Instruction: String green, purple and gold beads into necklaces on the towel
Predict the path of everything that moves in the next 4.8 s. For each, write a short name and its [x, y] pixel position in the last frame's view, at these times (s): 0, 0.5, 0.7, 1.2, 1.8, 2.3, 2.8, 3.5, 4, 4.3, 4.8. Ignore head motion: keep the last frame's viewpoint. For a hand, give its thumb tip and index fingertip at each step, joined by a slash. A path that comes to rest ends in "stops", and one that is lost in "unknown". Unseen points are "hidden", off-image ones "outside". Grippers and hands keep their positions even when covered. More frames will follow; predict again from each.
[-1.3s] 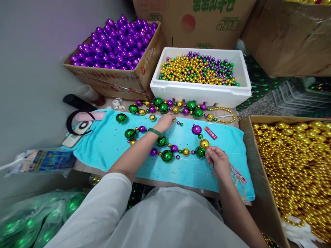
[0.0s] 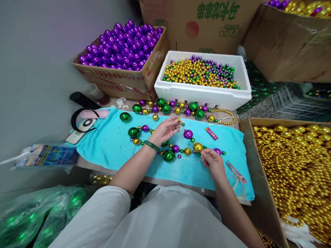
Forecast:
green, purple and gold bead necklace: [165, 144] [167, 148] [169, 150] [168, 156] [170, 160] [163, 144] [163, 141] stops
long beading needle: [187, 132] [192, 139] [191, 141] [189, 147] [203, 142] [228, 129] [252, 138] [243, 129] [240, 130] [240, 132] [231, 135]
small gold bead: [179, 121] [182, 125] [183, 131] [187, 142] [199, 154] [207, 162] [207, 162] [199, 154] [198, 154] [198, 154] [196, 159]
left hand: [179, 121]/[178, 119] [184, 128]/[182, 123] [183, 129]/[182, 129] [187, 132]/[185, 133] [206, 132]/[203, 134] [190, 160]/[189, 158] [170, 158]/[169, 160] [160, 147]/[159, 149] [158, 144]/[158, 146] [158, 144]/[158, 146] [157, 153]/[157, 157]
right hand: [200, 152]/[202, 154] [201, 153]/[202, 155] [200, 155]/[202, 157] [197, 168]/[200, 167] [201, 156]/[201, 158] [225, 156]/[224, 156] [243, 157]/[243, 157] [235, 154]/[235, 154] [233, 153]/[233, 153] [233, 153]/[233, 154] [229, 155]/[229, 156]

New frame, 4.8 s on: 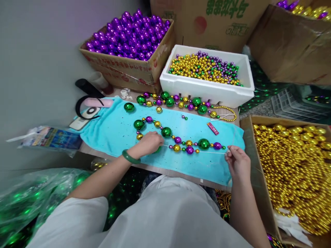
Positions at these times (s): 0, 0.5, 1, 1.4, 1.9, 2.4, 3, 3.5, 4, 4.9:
green, purple and gold bead necklace: [166, 132] [166, 132] [167, 132] [168, 132] [169, 132] [168, 132] [173, 136] [169, 130] stops
long beading needle: [234, 129] [222, 131] [206, 132] [189, 134] [191, 135] [190, 135] [192, 137] [194, 139] [203, 124] [195, 126]
large green bead: [129, 107] [136, 106] [143, 105] [169, 116] [170, 117] [175, 120] [182, 123] [189, 128] [209, 133] [204, 134]
left hand: [161, 143]/[160, 147] [144, 106]/[142, 105] [150, 109]/[147, 105] [165, 113]/[173, 111] [166, 112]/[174, 111] [177, 126]/[177, 114] [186, 134]/[186, 118] [193, 139]/[193, 123] [183, 117]/[188, 117] [183, 113]/[186, 109]
right hand: [231, 147]/[230, 149] [225, 144]/[223, 144] [216, 143]/[213, 144] [204, 148]/[201, 148] [206, 149]/[203, 150] [205, 148]/[202, 149] [203, 146]/[201, 148] [203, 145]/[201, 146] [214, 138]/[214, 141] [209, 141]/[209, 143]

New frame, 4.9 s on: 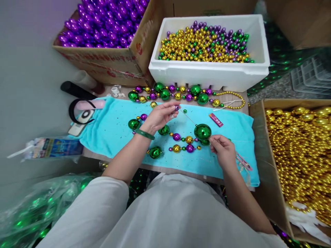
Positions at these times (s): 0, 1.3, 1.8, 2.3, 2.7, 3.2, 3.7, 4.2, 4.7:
green, purple and gold bead necklace: [164, 130] [163, 130] [163, 130] [166, 136] [166, 136] [167, 136] [167, 135] [167, 137] [167, 139]
long beading needle: [192, 122] [192, 119] [191, 125] [183, 126] [183, 127] [184, 127] [187, 129] [191, 134] [193, 139]
large green bead: [203, 132] [199, 133] [197, 134] [193, 137] [193, 138] [193, 138] [196, 138] [198, 144] [201, 150]
small purple bead: [177, 107] [193, 123] [191, 124] [184, 128] [184, 129] [184, 129] [187, 130] [192, 137] [195, 143]
medium gold bead: [154, 105] hidden [164, 104] [167, 110] [167, 110] [168, 112] [175, 118] [182, 124] [186, 131]
left hand: [176, 108]/[179, 104] [161, 107]/[164, 102] [165, 102]/[168, 100] [162, 105]/[169, 108] [162, 104]/[168, 108] [164, 106]/[169, 108] [174, 118]/[177, 111] [183, 126]/[185, 116] [187, 136]/[189, 123]
right hand: [209, 138]/[210, 140] [201, 140]/[204, 141] [202, 143]/[204, 145] [198, 144]/[200, 146] [199, 144]/[200, 147] [199, 144]/[201, 146] [202, 145]/[203, 147] [202, 151]/[205, 154] [204, 157]/[207, 159]

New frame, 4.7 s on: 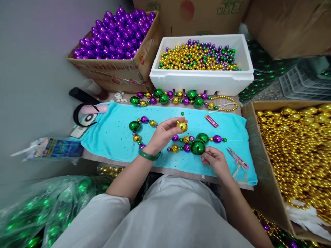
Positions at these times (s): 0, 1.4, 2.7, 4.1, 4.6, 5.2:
green, purple and gold bead necklace: [165, 137] [163, 131] [163, 132] [168, 129] [169, 132] [168, 127]
long beading needle: [190, 136] [184, 130] [242, 114] [214, 131] [202, 131] [205, 131]
large green bead: [198, 147] [196, 148] [199, 150] [190, 152] stops
small purple bead: [191, 138] [191, 141] hidden [199, 153] stops
medium gold bead: [182, 126] [188, 137] [212, 152] [206, 154] stops
small green bead: [183, 114] [183, 114] [183, 114] [184, 112] [191, 111] hidden
left hand: [182, 130]/[184, 119] [186, 131]/[191, 130] [195, 157]/[198, 145] [184, 114]/[187, 113] [190, 113]/[193, 109] [207, 129]/[205, 128]
right hand: [200, 153]/[203, 156] [199, 154]/[200, 149] [222, 140]/[221, 141] [212, 146]/[211, 148] [212, 145]/[210, 147] [211, 144]/[210, 144]

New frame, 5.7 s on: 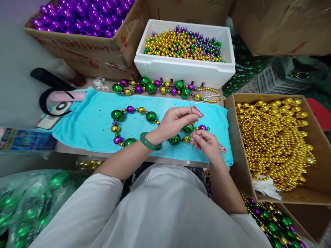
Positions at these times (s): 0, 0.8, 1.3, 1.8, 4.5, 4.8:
green, purple and gold bead necklace: [152, 118] [143, 125] [144, 122] [140, 125] [129, 117] [130, 117]
long beading needle: [192, 116] [232, 114] [257, 113] [246, 120] hidden hidden
large green bead: [174, 139] [174, 139] [174, 139] [165, 144] [121, 118] [121, 118]
left hand: [198, 116]/[200, 119] [143, 147]/[142, 138] [110, 127]/[111, 124] [192, 149]/[189, 148] [132, 126]/[135, 125] [145, 123]/[147, 123]
right hand: [193, 135]/[191, 138] [219, 136]/[220, 136] [237, 137]/[239, 139] [225, 139]/[226, 141] unknown

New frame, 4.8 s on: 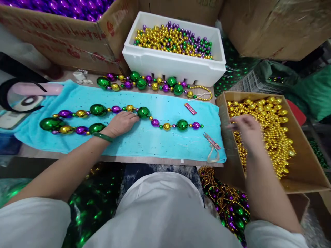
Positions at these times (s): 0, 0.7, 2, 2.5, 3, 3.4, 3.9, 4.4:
green, purple and gold bead necklace: [118, 112] [122, 99] [144, 102] [139, 106] stops
strand of small gold beads: hidden hidden hidden hidden hidden [242, 147] [257, 142] [216, 139]
left hand: [136, 121]/[138, 121] [143, 121]/[143, 123] [141, 120]/[142, 110] [174, 142]/[172, 142] [140, 129]/[138, 127] [150, 123]/[146, 118] [201, 137]/[203, 137] [205, 130]/[204, 129]
right hand: [231, 116]/[230, 119] [184, 125]/[182, 127] [213, 126]/[210, 127] [175, 141]/[172, 142] [225, 135]/[222, 133] [234, 134]/[232, 135] [244, 108]/[251, 107] [226, 93]/[228, 99]

